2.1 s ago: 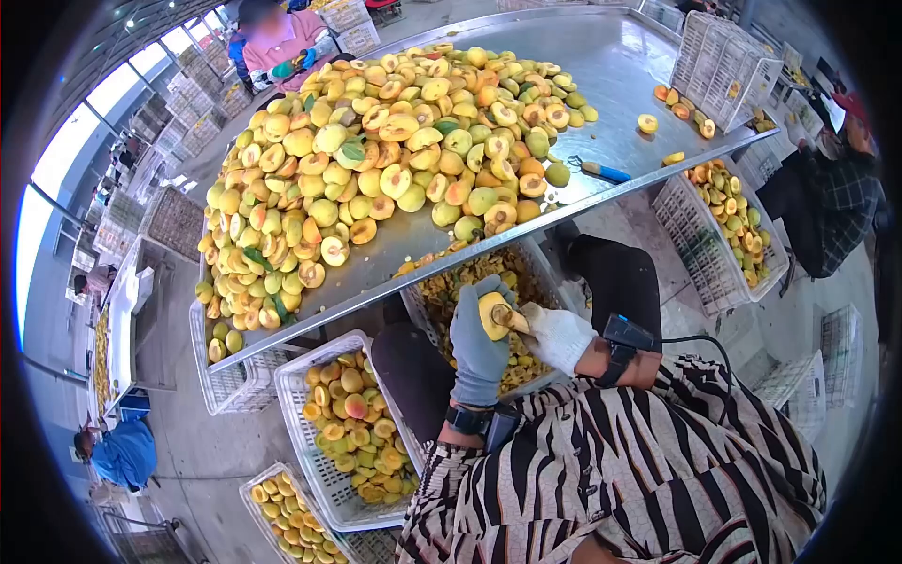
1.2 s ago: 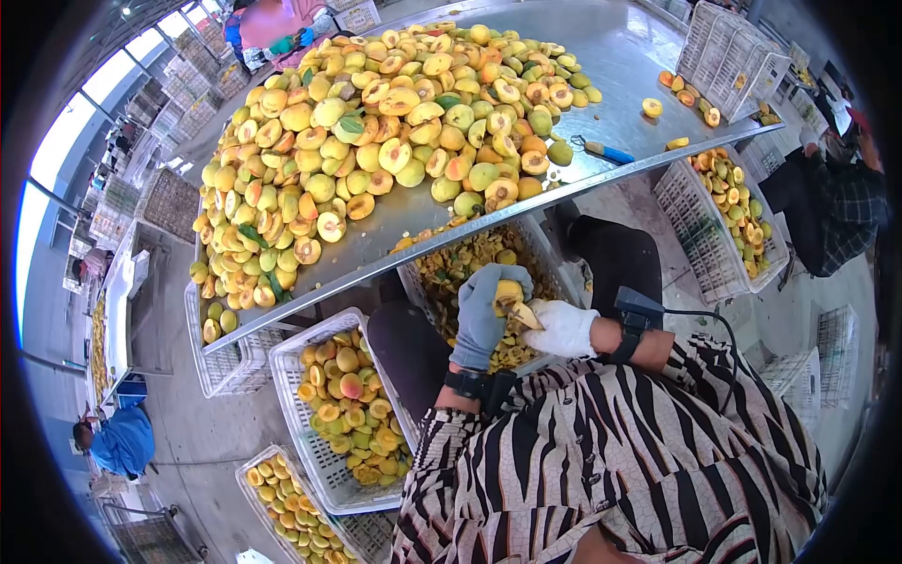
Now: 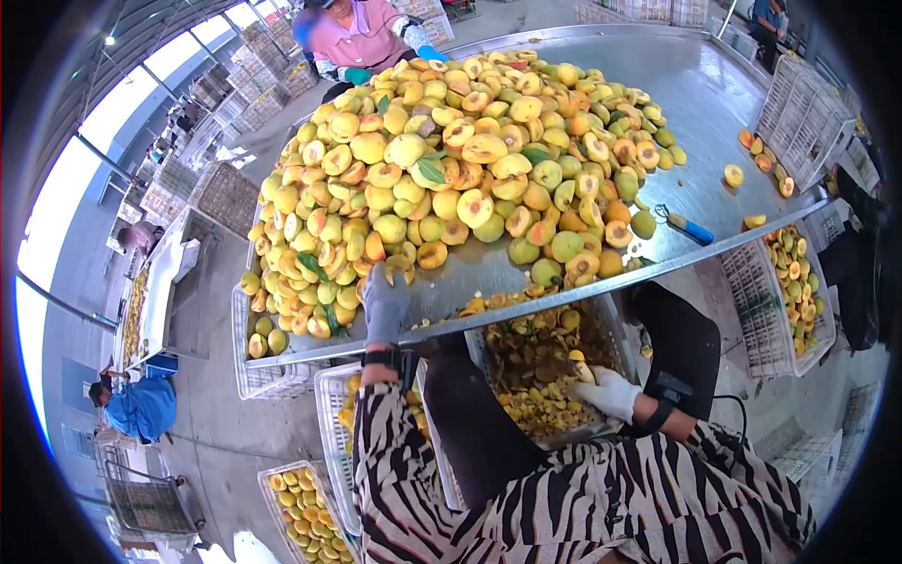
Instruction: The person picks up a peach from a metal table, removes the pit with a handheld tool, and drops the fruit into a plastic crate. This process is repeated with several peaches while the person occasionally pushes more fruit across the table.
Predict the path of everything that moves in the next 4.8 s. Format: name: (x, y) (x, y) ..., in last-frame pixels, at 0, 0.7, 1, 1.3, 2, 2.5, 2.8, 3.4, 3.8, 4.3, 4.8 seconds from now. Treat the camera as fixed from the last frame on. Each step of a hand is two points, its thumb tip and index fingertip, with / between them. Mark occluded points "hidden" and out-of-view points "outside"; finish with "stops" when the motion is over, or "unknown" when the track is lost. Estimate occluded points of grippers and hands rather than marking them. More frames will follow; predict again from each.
wooden-handled pitting tool: (582, 369) (586, 356) (582, 366) (588, 384) (583, 386) (581, 384) (581, 392) (581, 396) (578, 412) (606, 369) (591, 367)
yellow peach half: (399, 268) (465, 307) (540, 367) (561, 385) (562, 391) (568, 386) (567, 385) (570, 382) (562, 378) hidden hidden
yellow peach half: (431, 255) (431, 255) (431, 255) (431, 255) (431, 255) (431, 255) (431, 255) (431, 255) (431, 255) (431, 255) (463, 290)
left hand: (394, 272)/(375, 264) (462, 301)/(458, 283) (562, 368)/(549, 343) (574, 383)/(567, 356) (556, 371)/(571, 361) (551, 358)/(576, 358) (550, 359)/(580, 363) (549, 355)/(580, 357) (537, 354)/(567, 351) (369, 406)/(363, 394) (432, 250)/(408, 246)
right hand: (573, 388)/(578, 392) (585, 374)/(598, 361) (579, 393)/(591, 370) (586, 408)/(600, 388) (599, 399)/(603, 390) (592, 404)/(596, 391) (580, 417)/(582, 399) (577, 421)/(580, 421) (576, 442)/(576, 439) (598, 391)/(604, 398) (583, 390)/(583, 388)

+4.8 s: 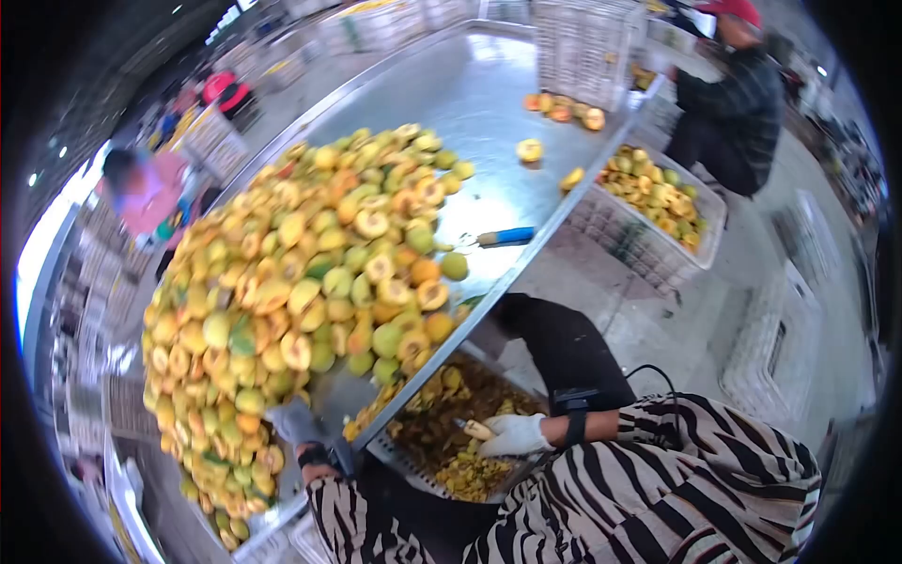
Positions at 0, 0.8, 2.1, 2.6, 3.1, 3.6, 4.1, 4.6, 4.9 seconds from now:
wooden-handled pitting tool: (476, 430) (476, 454) (483, 487) (498, 458) (475, 422) (471, 415) (477, 422) (464, 455) (454, 470)
yellow peach half: (331, 435) (419, 482) (463, 489) (431, 513) hidden hidden hidden hidden hidden
yellow peach half: hidden hidden hidden hidden hidden hidden hidden (391, 477) (422, 482)
left hand: (296, 399)/(278, 405) (396, 468)/(397, 453) (424, 468)/(458, 461) (416, 499)/(427, 487) outside (298, 377)/(274, 378) (326, 434)/(313, 428) (353, 469)/(370, 450) (429, 475)/(403, 458)
right hand: (480, 454)/(483, 448) (483, 474)/(479, 451) (492, 511)/(501, 502) (508, 480)/(509, 474) (481, 445)/(491, 442) (472, 436)/(480, 434) (481, 445)/(485, 441) (473, 474)/(468, 453) (468, 482)/(469, 466)

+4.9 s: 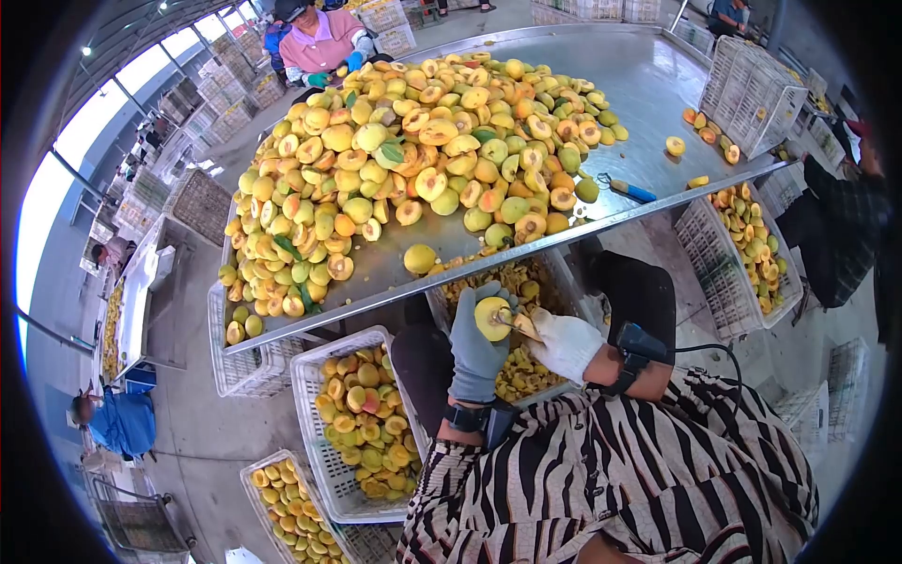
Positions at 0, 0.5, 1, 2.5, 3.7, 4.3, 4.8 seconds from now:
wooden-handled pitting tool: (523, 324) (529, 331) (537, 342) (535, 336) (536, 344) (540, 351) (539, 352)
yellow peach half: (493, 317) (511, 318) (527, 323) (529, 315) (530, 328) (535, 336) (535, 334)
left hand: (506, 311)/(491, 288) (498, 300)/(505, 289) (504, 290)/(533, 297) (514, 287)/(539, 298) (520, 303)/(539, 317) stops
right hand: (529, 342)/(536, 328) (535, 351)/(541, 338) (536, 360)/(541, 346) (538, 356)/(539, 349) (531, 369)/(536, 368) (532, 374)/(540, 375) (535, 373)/(533, 372)

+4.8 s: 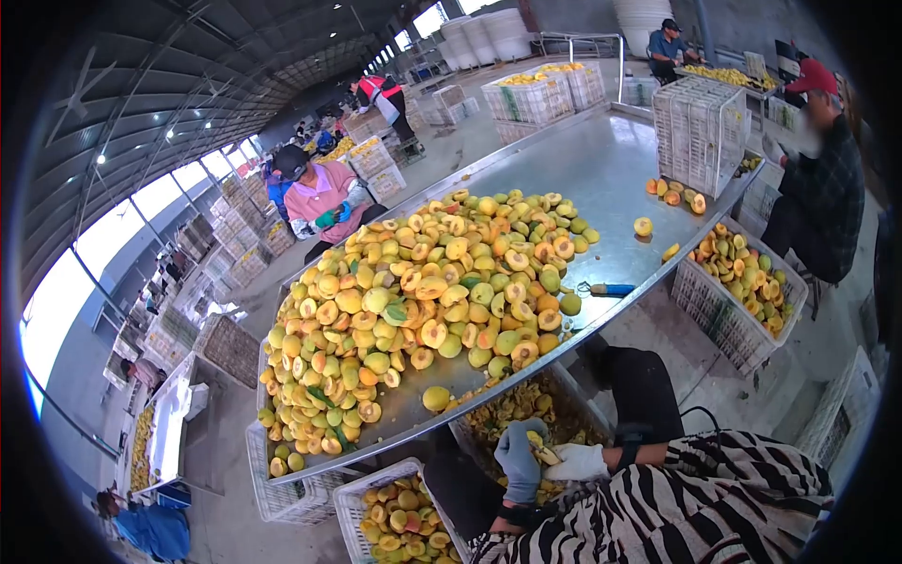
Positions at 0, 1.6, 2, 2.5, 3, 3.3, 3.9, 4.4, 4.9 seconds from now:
wooden-handled pitting tool: (547, 455) (549, 462) (543, 455) (550, 453) (550, 437) (519, 440) (524, 457) (544, 457) (531, 455)
yellow peach half: (536, 443) (502, 455) (417, 517) hidden hidden hidden hidden hidden hidden
yellow peach half: (437, 399) (437, 399) (437, 399) (436, 392) (439, 407) (483, 446) (510, 456) (528, 453) (516, 448)
left hand: (516, 424)/(537, 426) (473, 444)/(492, 437) (394, 509)/(401, 495) (445, 391)/(427, 386) (413, 405)/(428, 390) (476, 439)/(473, 425) (520, 455)/(496, 436) (494, 434)/(525, 434) (492, 429)/(510, 421)
right hand: (544, 473)/(546, 473) (556, 472)/(549, 463) (552, 468)/(554, 456) (547, 466)/(553, 463) (547, 451)/(552, 443) (524, 454)/(526, 440) (536, 467)/(538, 455) (555, 466)/(554, 455) (531, 472)/(535, 460)

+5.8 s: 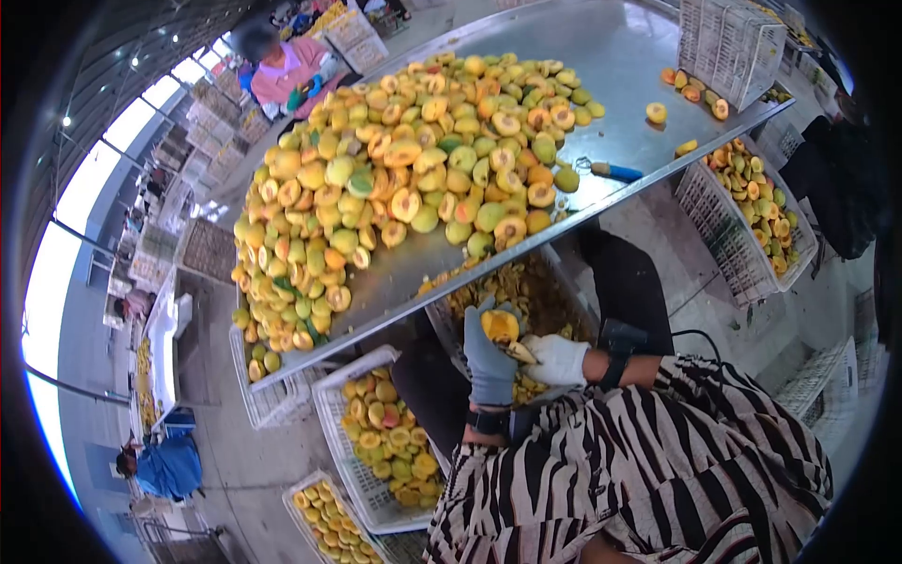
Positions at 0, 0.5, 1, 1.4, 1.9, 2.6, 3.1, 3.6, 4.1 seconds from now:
wooden-handled pitting tool: (520, 351) (502, 322) (520, 322) (537, 320) (541, 332) (536, 335) (545, 327) (545, 312) (524, 332)
yellow peach half: (499, 326) (481, 335) (429, 367) hidden hidden hidden hidden hidden hidden
yellow peach half: hidden hidden hidden hidden hidden hidden hidden (468, 308) (499, 336)
left hand: (464, 311)/(489, 301) (492, 332)/(470, 312) (421, 359)/(410, 347) (355, 450)/(359, 446) (417, 481)/(425, 488) (353, 285)/(329, 280) (370, 306)/(339, 294) (471, 301)/(458, 281) (511, 332)/(495, 298)
right hand: (525, 371)/(522, 356) (510, 333)/(517, 325) (534, 338)/(543, 329) (539, 330)/(547, 323) (541, 340)/(550, 333) (534, 348)/(542, 343) (541, 342)/(547, 330) (549, 335)/(554, 317) (532, 349)/(538, 332)

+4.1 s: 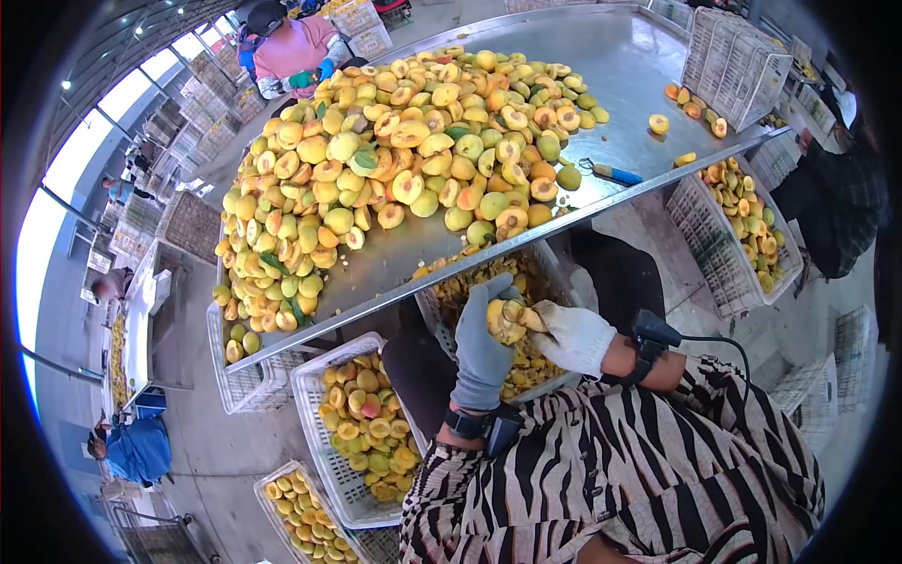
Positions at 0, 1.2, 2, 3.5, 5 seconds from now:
wooden-handled pitting tool: (528, 319) (531, 334) (544, 343) (531, 304) (536, 338)
yellow peach half: (505, 320) (517, 315) (380, 354) hidden hidden
yellow peach half: hidden hidden hidden (432, 310) (521, 319)
left hand: (517, 318)/(504, 281) (487, 279)/(529, 295) (372, 337)/(372, 324) (432, 299)/(438, 286) (494, 289)/(527, 298)
right hand: (536, 336)/(541, 319) (529, 361)/(533, 357) (554, 356)/(554, 348) (530, 325)/(536, 311) (534, 359)/(532, 344)

